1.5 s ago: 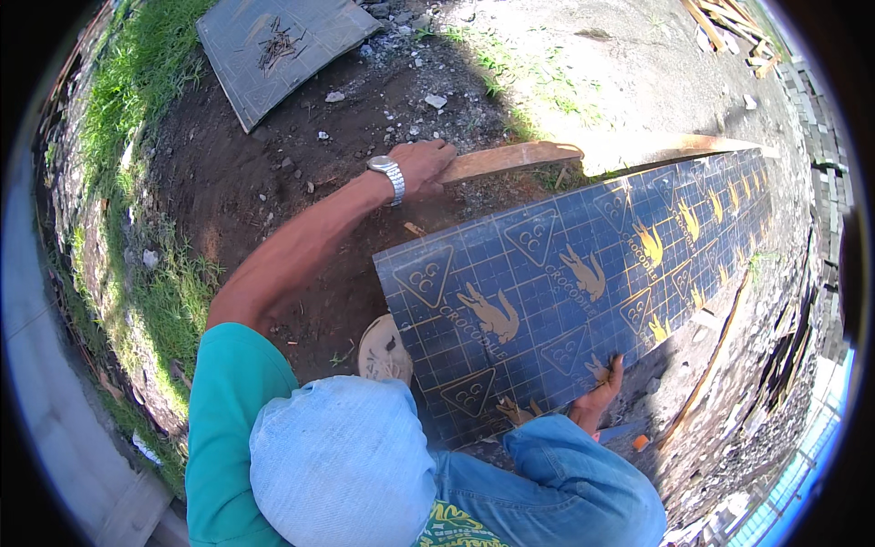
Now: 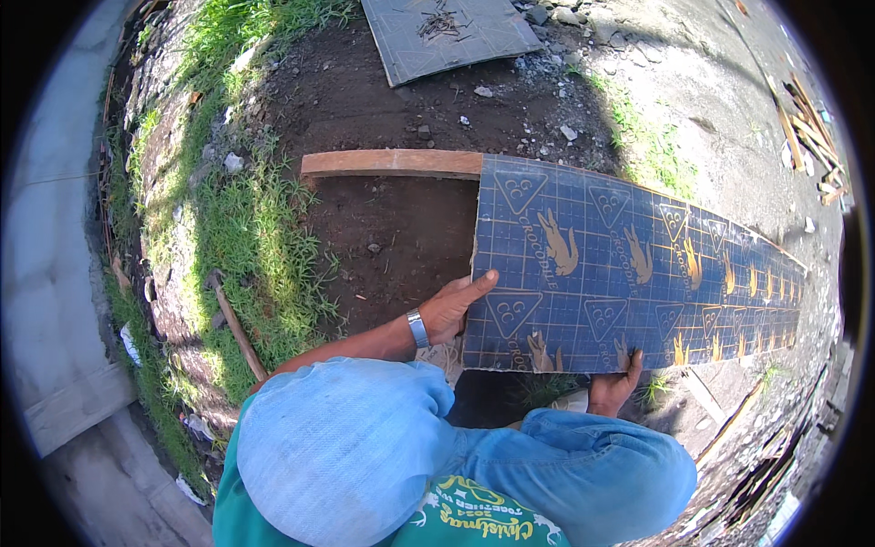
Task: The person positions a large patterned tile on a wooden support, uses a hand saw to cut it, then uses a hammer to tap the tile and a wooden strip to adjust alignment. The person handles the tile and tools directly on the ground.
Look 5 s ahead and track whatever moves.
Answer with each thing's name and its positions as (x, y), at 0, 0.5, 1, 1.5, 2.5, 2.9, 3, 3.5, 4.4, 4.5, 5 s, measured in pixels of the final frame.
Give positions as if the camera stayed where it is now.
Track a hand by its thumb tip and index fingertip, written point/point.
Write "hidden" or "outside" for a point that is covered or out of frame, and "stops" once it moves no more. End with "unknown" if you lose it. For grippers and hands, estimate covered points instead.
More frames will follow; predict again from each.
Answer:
long dark patterned board: (629, 273) (625, 251) (633, 262) (615, 284) (528, 251) (543, 239) stops
left hand: (485, 269)/(498, 283) (444, 247)/(452, 247) (422, 249)/(426, 252) (415, 299)/(418, 302) (300, 259)/(303, 271) (315, 253)/(313, 258) (308, 237)/(301, 236) (320, 169)/(313, 161) (315, 164)/(304, 154) (312, 153)/(298, 142) (339, 147)/(327, 156)
right hand: (641, 353)/(632, 333) (644, 366)/(623, 338) (706, 362)/(687, 342) (700, 369)/(690, 357) (611, 294)/(626, 285) (605, 276)/(621, 270) (604, 274)/(621, 268) (608, 276)/(627, 267) (613, 278)/(633, 269) (626, 292)/(645, 281) (654, 230)/(678, 220)

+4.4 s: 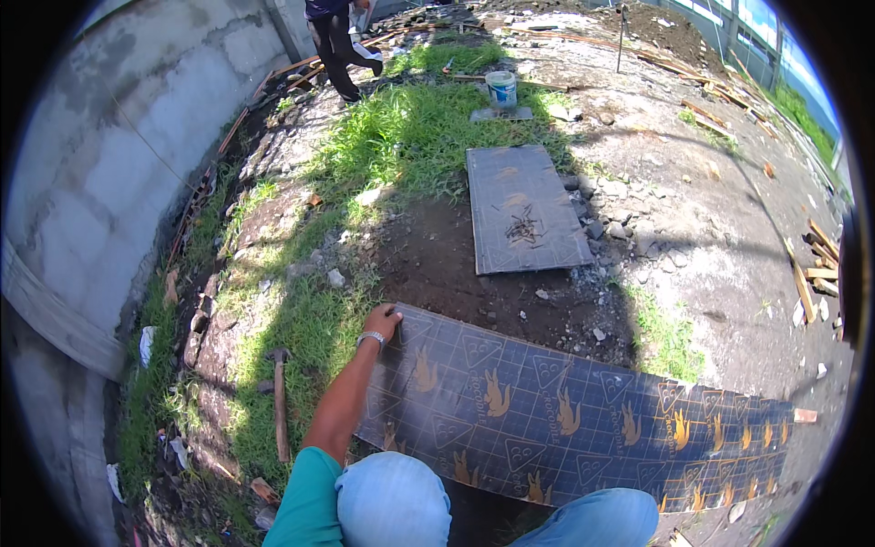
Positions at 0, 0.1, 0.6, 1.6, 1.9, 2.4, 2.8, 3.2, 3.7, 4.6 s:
long dark patterned board: (561, 414) (561, 414) (561, 415) (553, 403) (541, 408) (476, 405) (478, 402) (477, 400) (490, 401) (544, 425)
left hand: (399, 311)/(392, 299) (400, 302)/(391, 289) (423, 307)/(411, 310) (408, 307)/(404, 312) (413, 306)/(407, 311) (400, 335)/(384, 318) (394, 420)/(376, 404) (395, 426)/(375, 412) (390, 424)/(375, 416) (359, 376)/(362, 382)
right hand: (608, 451)/(629, 446) (618, 462)/(638, 456) (651, 413)/(674, 403) (652, 417)/(674, 409) (654, 420)/(675, 412) (580, 365)/(588, 339) (577, 360)/(586, 339) (579, 357)/(585, 337) (581, 358)/(587, 342) (517, 342)/(518, 336)

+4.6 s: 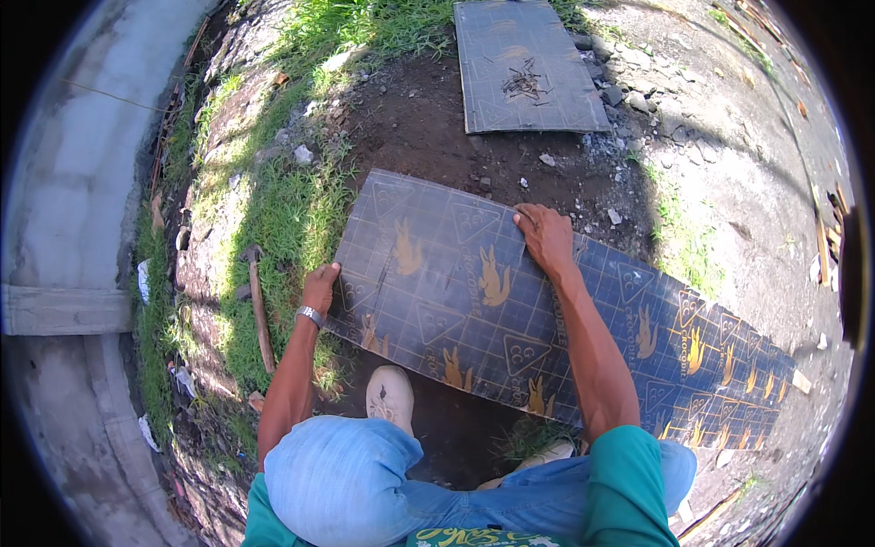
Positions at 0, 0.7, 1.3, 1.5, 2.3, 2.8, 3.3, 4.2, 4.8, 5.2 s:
long dark patterned board: (547, 321) (555, 310) (535, 290) (531, 288) (522, 263) (589, 302) (619, 330) (627, 323) (642, 338) (642, 338)
long wooden strip: (801, 383) (801, 383) (576, 236) (577, 233) (569, 219) (595, 249) (616, 270) (768, 353) (805, 381) (805, 381)
left hand: (336, 264)/(341, 270) (376, 174)/(371, 175) (367, 182)/(362, 188) (368, 183)/(362, 194) (369, 181)/(367, 189) (374, 183)/(369, 189) (375, 178)/(366, 184) (380, 159)/(374, 157) (295, 221)/(288, 210) (276, 338)/(259, 335)
right hand: (517, 218)/(518, 211) (516, 224)/(521, 217) (520, 229)/(528, 225) (522, 230)/(530, 227) (523, 234)/(531, 228) (517, 235)/(527, 233) (513, 227)/(524, 233) (674, 457)/(686, 455) (457, 499)/(457, 498) (599, 470)/(599, 466)

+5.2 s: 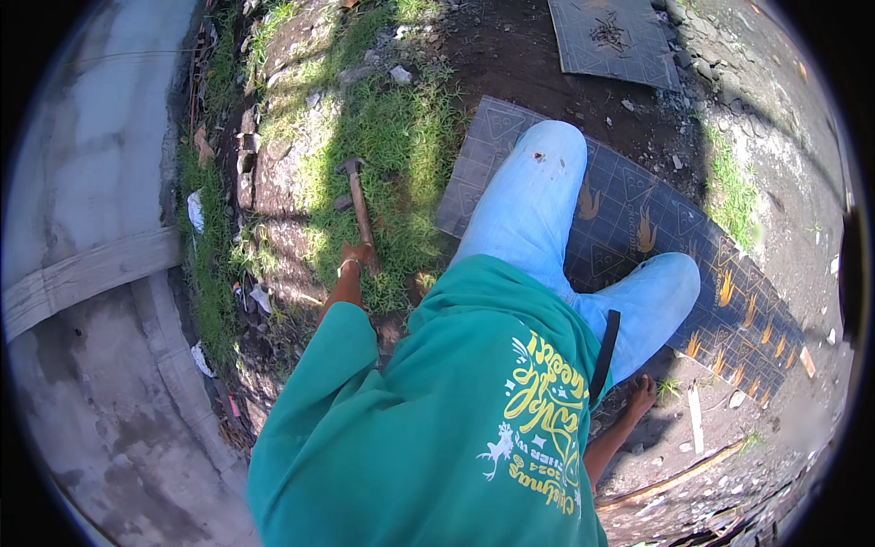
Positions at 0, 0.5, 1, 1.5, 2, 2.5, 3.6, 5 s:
long wooden strip: (807, 362) (807, 362) (807, 362) (694, 215) (708, 225) (709, 233) (716, 249) (719, 255)
claw hammer with wooden handle: (360, 209) (364, 195) (709, 152) (756, 318) (791, 296) (793, 300) (806, 310) (799, 326)
left hand: (368, 244)/(348, 243) (379, 230)/(375, 230) (628, 213)/(621, 203) (671, 205)/(661, 198) (667, 203)/(660, 196) (662, 205)/(655, 197) (658, 202)/(648, 194) (658, 200)/(649, 193)
right hand: (644, 373)/(643, 371) (697, 302)/(699, 293) (679, 139)/(679, 144) (748, 308)/(750, 315) (788, 294)/(788, 299) (794, 296)/(797, 297) (803, 312)/(805, 314) (800, 323)/(801, 330)

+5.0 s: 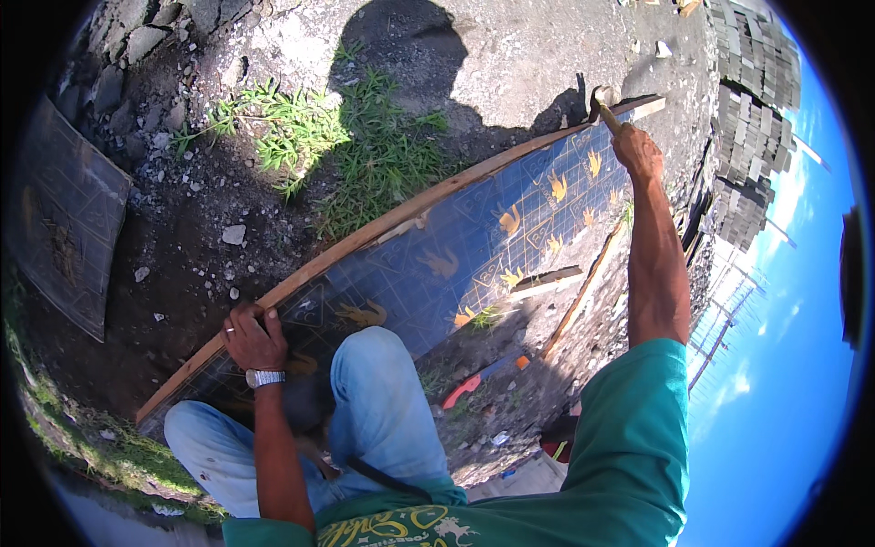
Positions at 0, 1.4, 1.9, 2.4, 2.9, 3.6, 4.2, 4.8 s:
long wooden strip: (403, 212) (373, 221) (301, 312) (252, 385) (232, 366) (233, 356) (229, 342) (235, 329)
claw hammer with wooden handle: (612, 126) (514, 272) (510, 255) (483, 323) (449, 395) (323, 315) (346, 298) (323, 298)
left hand: (269, 307)/(256, 310) (272, 307)/(257, 310) (271, 292)/(262, 291) (212, 332)/(206, 331) (215, 334)/(211, 335) (215, 338)/(211, 340) (219, 341)/(214, 342) (222, 344)/(216, 346)
right hand: (613, 137)/(622, 137) (504, 284)/(520, 274) (498, 271)/(519, 255) (471, 341)/(484, 321) (444, 408)/(448, 404) (333, 343)/(328, 290) (355, 338)/(362, 285) (338, 346)/(345, 294)

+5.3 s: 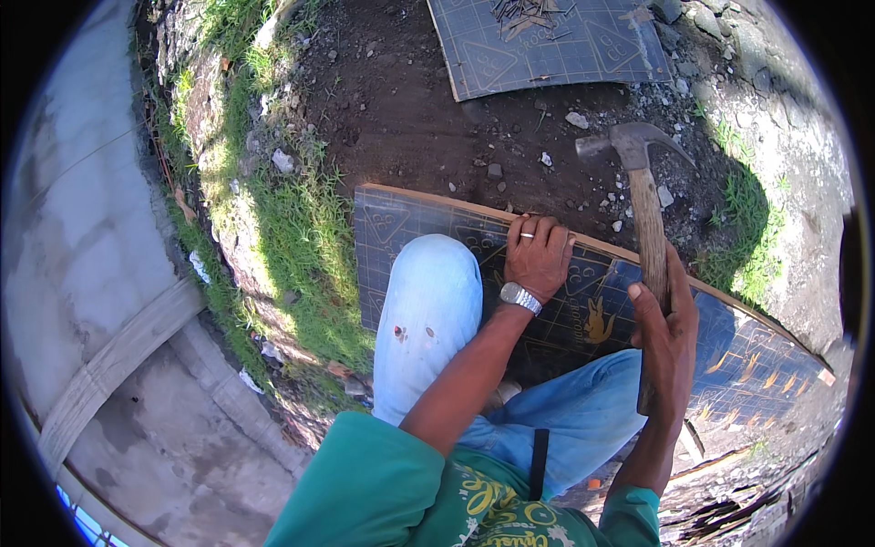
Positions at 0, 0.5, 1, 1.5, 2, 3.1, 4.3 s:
long wooden strip: (608, 249) (591, 244) (584, 247) (585, 248) (578, 247) (584, 240) (384, 189)
claw hammer with wooden handle: (652, 253) (488, 184) (472, 177) (467, 164) (457, 165) (554, 169) (386, 146)
left hand: (570, 240)/(562, 232) (571, 248)/(562, 231) (573, 252)/(567, 233) (573, 251)/(566, 230) (574, 255)/(564, 234) (578, 251)/(570, 235) (397, 206)/(387, 210)
right hand: (637, 289)/(661, 249) (490, 200)/(491, 158) (476, 195)/(479, 155) (471, 181)/(476, 146) (459, 181)/(462, 144) (549, 195)/(567, 153) (400, 161)/(390, 129)

